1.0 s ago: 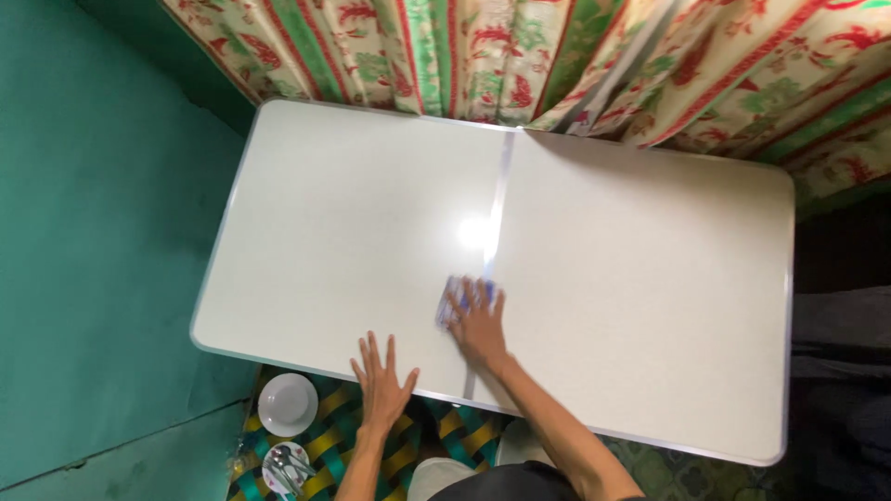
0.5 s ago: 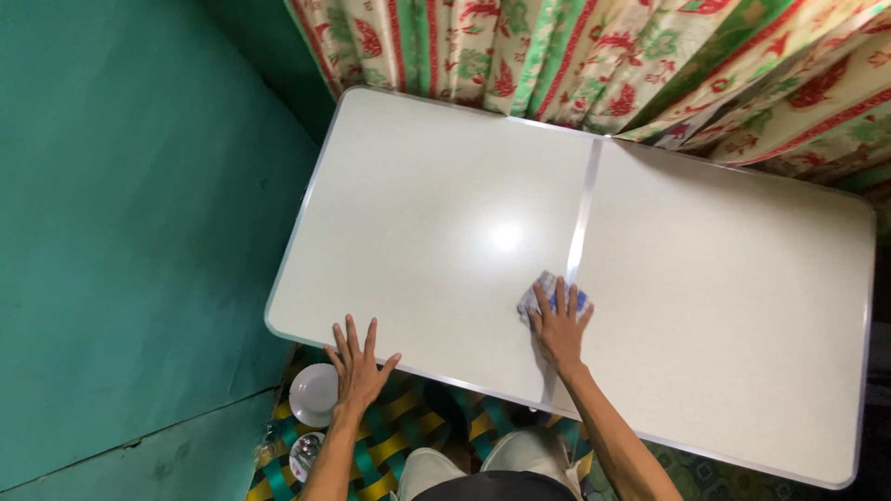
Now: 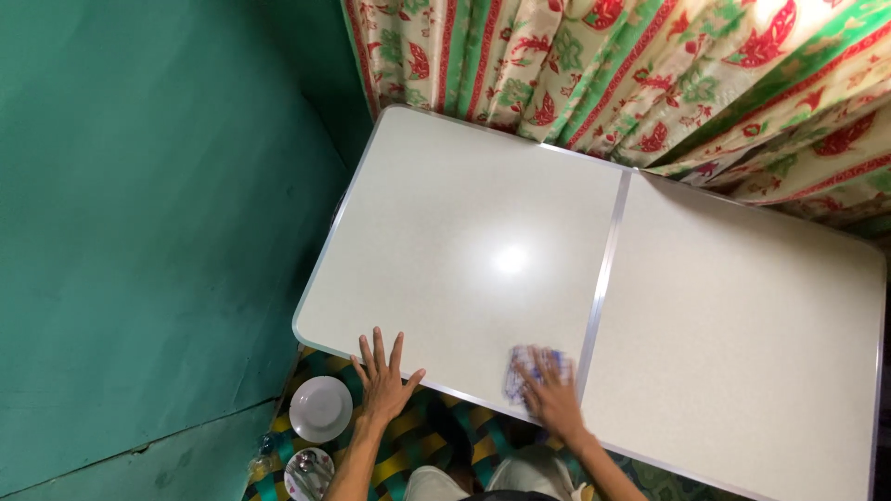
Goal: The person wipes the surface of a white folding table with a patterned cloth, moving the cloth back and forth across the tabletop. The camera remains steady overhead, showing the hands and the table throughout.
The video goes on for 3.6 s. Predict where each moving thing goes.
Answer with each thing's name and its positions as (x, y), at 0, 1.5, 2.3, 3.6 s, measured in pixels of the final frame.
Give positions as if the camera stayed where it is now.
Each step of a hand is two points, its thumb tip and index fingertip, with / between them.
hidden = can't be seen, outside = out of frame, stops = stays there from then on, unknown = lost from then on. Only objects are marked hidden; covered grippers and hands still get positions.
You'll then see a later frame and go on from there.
blue and white patterned cloth: (536, 373) (486, 295) (495, 279) (507, 385)
left hand: (424, 371)/(401, 332) (362, 360)/(333, 334) (333, 352)/(316, 326) (425, 342)/(412, 302)
right hand: (517, 386)/(513, 356) (470, 317)/(464, 289) (478, 293)/(476, 267) (484, 400)/(488, 368)

